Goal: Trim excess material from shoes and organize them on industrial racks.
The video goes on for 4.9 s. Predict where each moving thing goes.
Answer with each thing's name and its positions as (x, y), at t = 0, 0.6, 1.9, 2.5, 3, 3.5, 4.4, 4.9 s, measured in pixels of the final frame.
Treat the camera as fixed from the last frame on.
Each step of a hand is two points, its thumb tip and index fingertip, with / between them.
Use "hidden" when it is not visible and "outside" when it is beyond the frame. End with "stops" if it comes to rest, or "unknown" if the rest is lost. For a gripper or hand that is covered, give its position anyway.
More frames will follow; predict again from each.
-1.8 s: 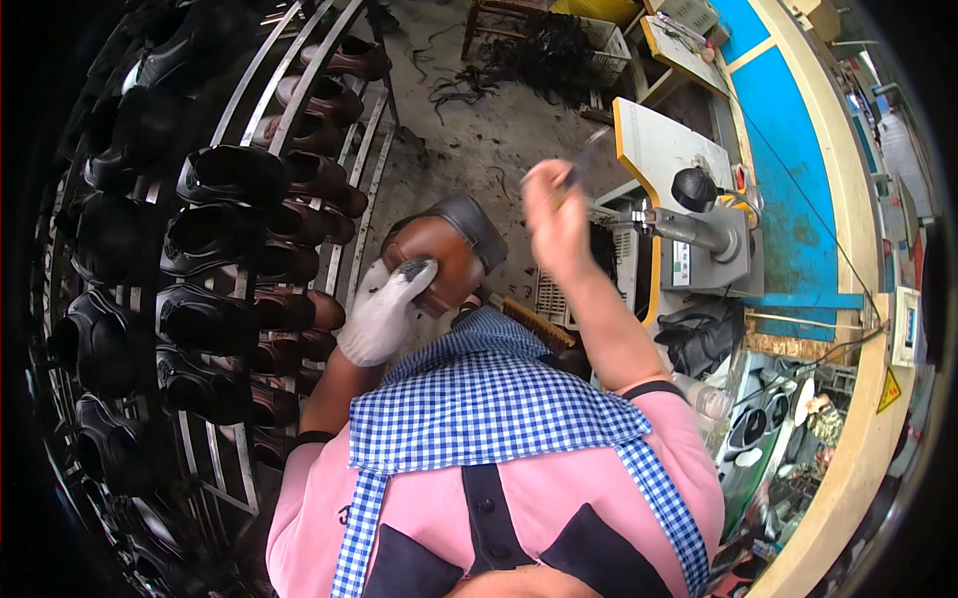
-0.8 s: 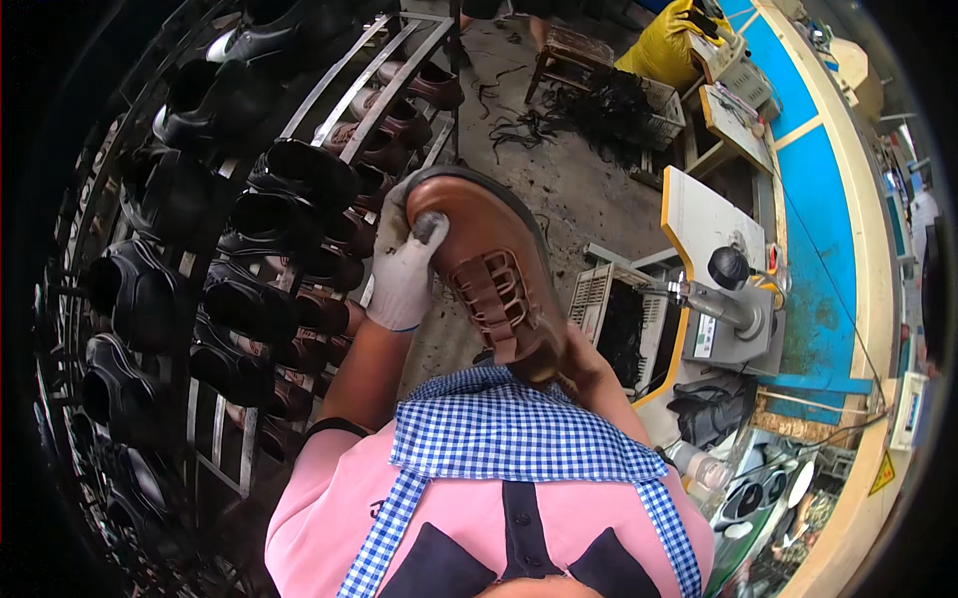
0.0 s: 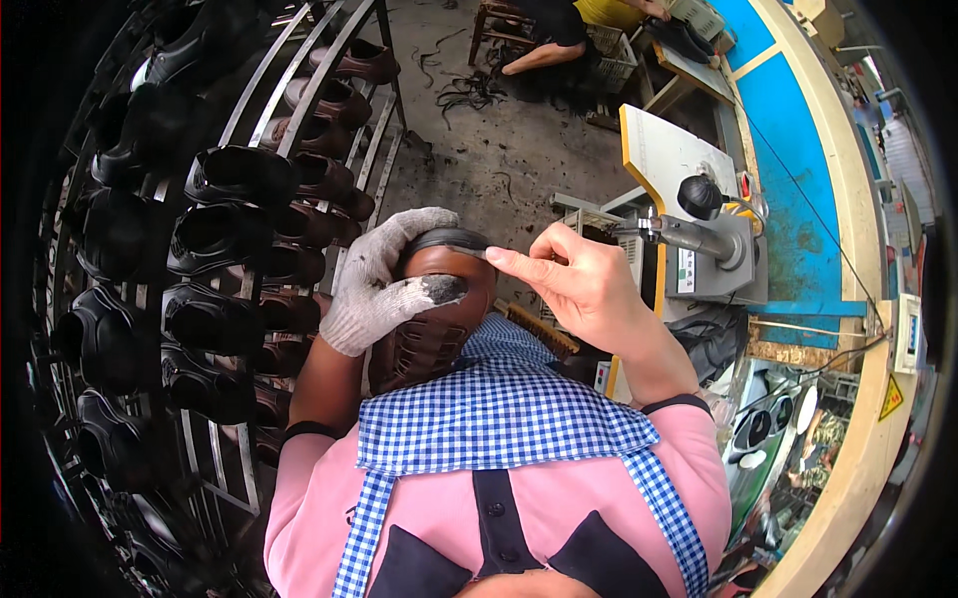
brown leather shoe: (436, 306) (431, 305) (482, 232) (476, 243) (379, 291) hidden hidden hidden
brown leather shoe: hidden hidden hidden hidden hidden hidden (467, 233) (483, 244)
small trimming knife: (497, 256) (502, 257) (605, 257) (578, 254) hidden hidden (516, 240) (534, 258)
left hand: (459, 292)/(448, 223) (452, 286)/(442, 217) (374, 204)/(384, 184) (380, 235)/(400, 232) (402, 326)/(401, 322) (348, 301)/(340, 304) (455, 257)/(457, 242) (476, 245)/(482, 232)
right hand: (529, 277)/(494, 255) (550, 285)/(515, 258) (564, 287)/(564, 245) (542, 276)/(542, 258) (476, 328)/(476, 282) (517, 328)/(519, 313) (509, 241)/(495, 242) (524, 251)/(520, 223)

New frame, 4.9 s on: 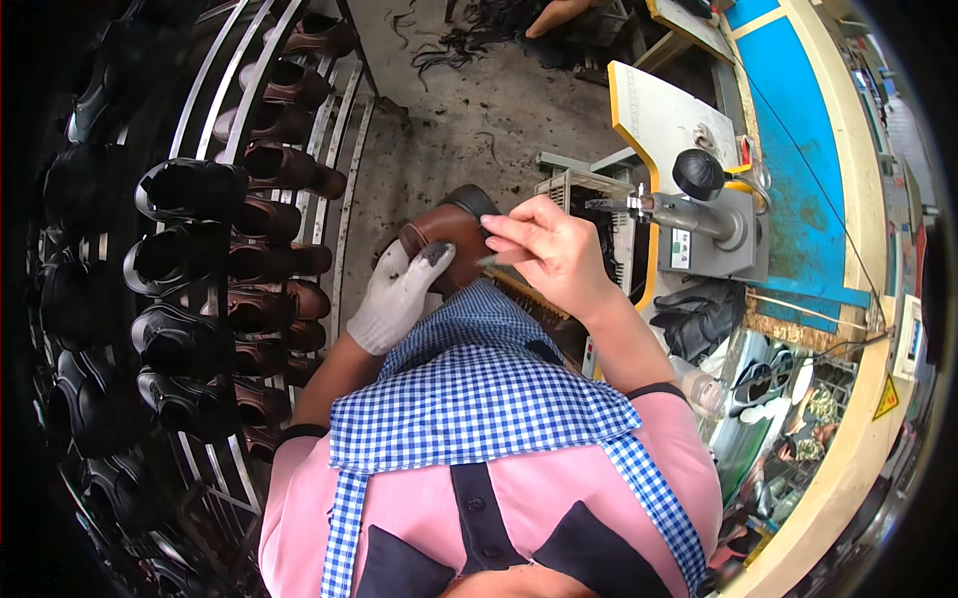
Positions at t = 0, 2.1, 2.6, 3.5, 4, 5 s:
brown leather shoe: (449, 239) (441, 220) (469, 184) (425, 239) (304, 305) hidden
small trimming knife: (506, 257) hidden (582, 188) (507, 228) (480, 243) (466, 166)
left hand: (440, 244)/(449, 223) (369, 158)/(341, 137) (360, 168)/(366, 167) (425, 258)/(437, 259) (330, 269)/(326, 272) (378, 154)/(384, 157)
right hand: (495, 247)/(488, 219) (503, 257)/(485, 240) (586, 188)/(549, 205) (466, 287)/(465, 232) (477, 266)/(479, 234) (447, 185)/(453, 158)

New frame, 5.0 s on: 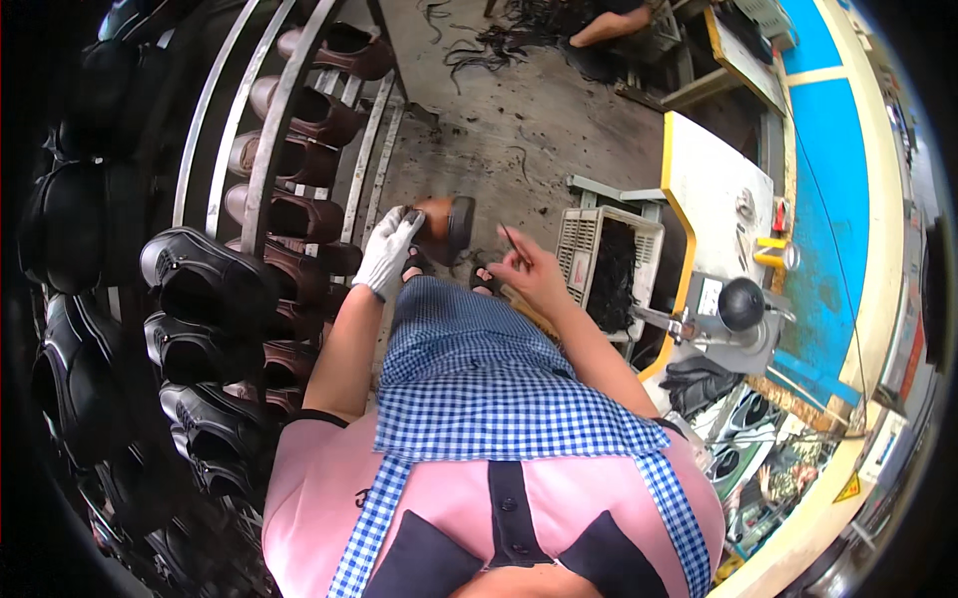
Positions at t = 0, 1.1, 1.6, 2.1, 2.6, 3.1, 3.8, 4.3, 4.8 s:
brown leather shoe: (442, 227) (507, 246) (563, 257) (541, 332) (552, 355) (551, 366) (547, 364) (545, 361) (547, 354)
small trimming knife: (515, 247) (625, 298) (636, 293) (655, 284) (617, 313) (615, 330) (626, 330) stops
left hand: (416, 215)/(421, 213) (408, 201)/(375, 180) (579, 288)/(526, 183) (580, 329)/(598, 218) (587, 359)/(579, 243) (586, 368)/(580, 258) (581, 364)/(572, 256) (578, 363)/(574, 254) (581, 356)/(577, 250)
right hand: (494, 269)/(500, 232) (562, 326)/(600, 270) (556, 288)/(556, 246) (638, 313)/(650, 275) (633, 340)/(635, 321) (632, 353)/(632, 336) (655, 353)/(650, 343) stops

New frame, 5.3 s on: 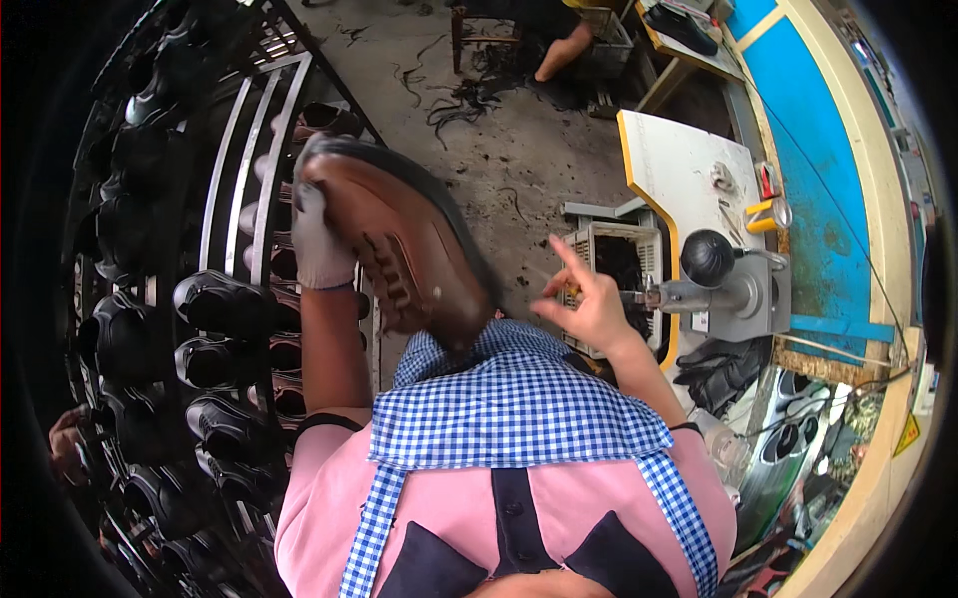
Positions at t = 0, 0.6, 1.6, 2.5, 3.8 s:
brown leather shoe: (407, 242) (477, 220) (521, 212) (378, 267) hidden
small trimming knife: (551, 280) (588, 229) (649, 222) hidden hidden
wheeled metal shoe rack: (228, 332) (228, 332) (228, 332) (228, 332) (263, 424)
left hand: (304, 178)/(328, 152) (368, 218)/(387, 216) (397, 215)/(419, 211) (380, 288)/(377, 289) (354, 325)/(345, 316)
right hand: (536, 311)/(553, 239) (567, 236)/(546, 245) (620, 228)/(602, 230) (474, 343)/(470, 297) outside

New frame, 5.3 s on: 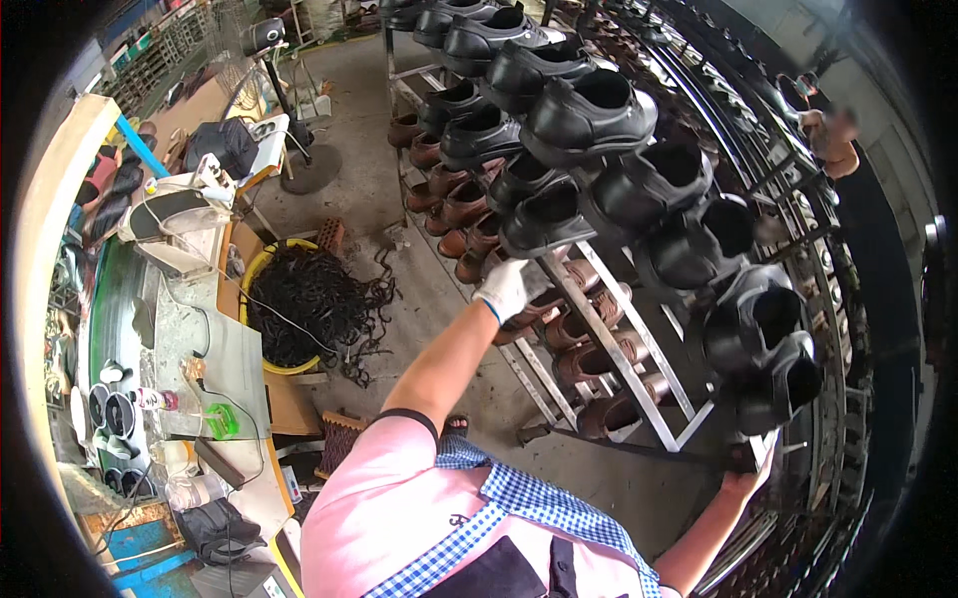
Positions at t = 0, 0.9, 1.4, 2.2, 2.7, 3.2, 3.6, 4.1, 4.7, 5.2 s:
small trimming knife: (778, 451) (719, 249) (645, 161) (566, 164) (544, 237) (462, 255) (469, 295) (604, 390) (700, 275) (685, 229)
wheeled metal shoe rack: (561, 239) (524, 139) (473, 119) (445, 150) (396, 173) (344, 189) (342, 163) (353, 139) stops
left hand: (518, 256)/(531, 256) (495, 149)/(510, 152) (440, 126)/(455, 129) (423, 157)/(440, 168) (390, 172)/(405, 179) (293, 261)/(305, 260) (290, 301)/(299, 298) (495, 317)/(496, 320) (584, 259)/(583, 259) (595, 217)/(593, 216)
right hand: (771, 437)/(766, 419) (713, 236)/(698, 224) (629, 152)/(614, 146) (553, 151)/(538, 142) (527, 214)/(511, 210) (451, 268)/(471, 241) (472, 315)/(472, 282) (598, 395)/(591, 397) (701, 281)/(699, 280) (684, 228)/(677, 231)

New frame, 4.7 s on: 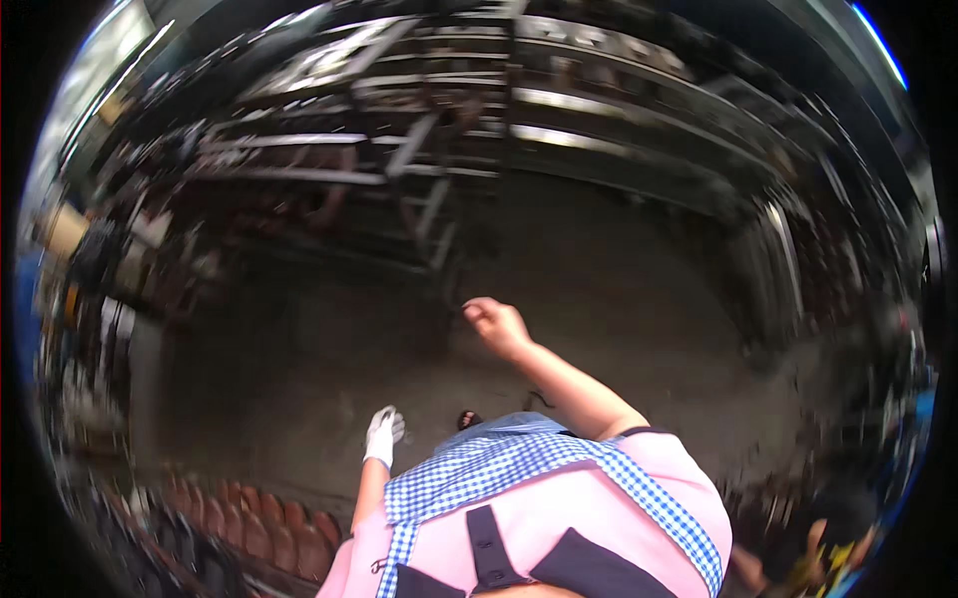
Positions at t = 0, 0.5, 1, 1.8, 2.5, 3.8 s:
small trimming knife: (465, 306) (402, 266) (392, 286) (277, 281) hidden hidden
wheeled metal shoe rack: (156, 284) (156, 284) (156, 284) (152, 282) (148, 302) (285, 373)
left hand: (393, 410)/(394, 405) (350, 378)/(350, 375) (210, 326)/(211, 327) (135, 295)/(132, 299) (143, 332)/(141, 333) (275, 412)/(273, 411)
right hand: (473, 314)/(470, 309) (399, 270)/(401, 279) (389, 295)/(396, 300) (275, 288)/(285, 293) (168, 284)/(166, 263) (336, 337)/(324, 305)

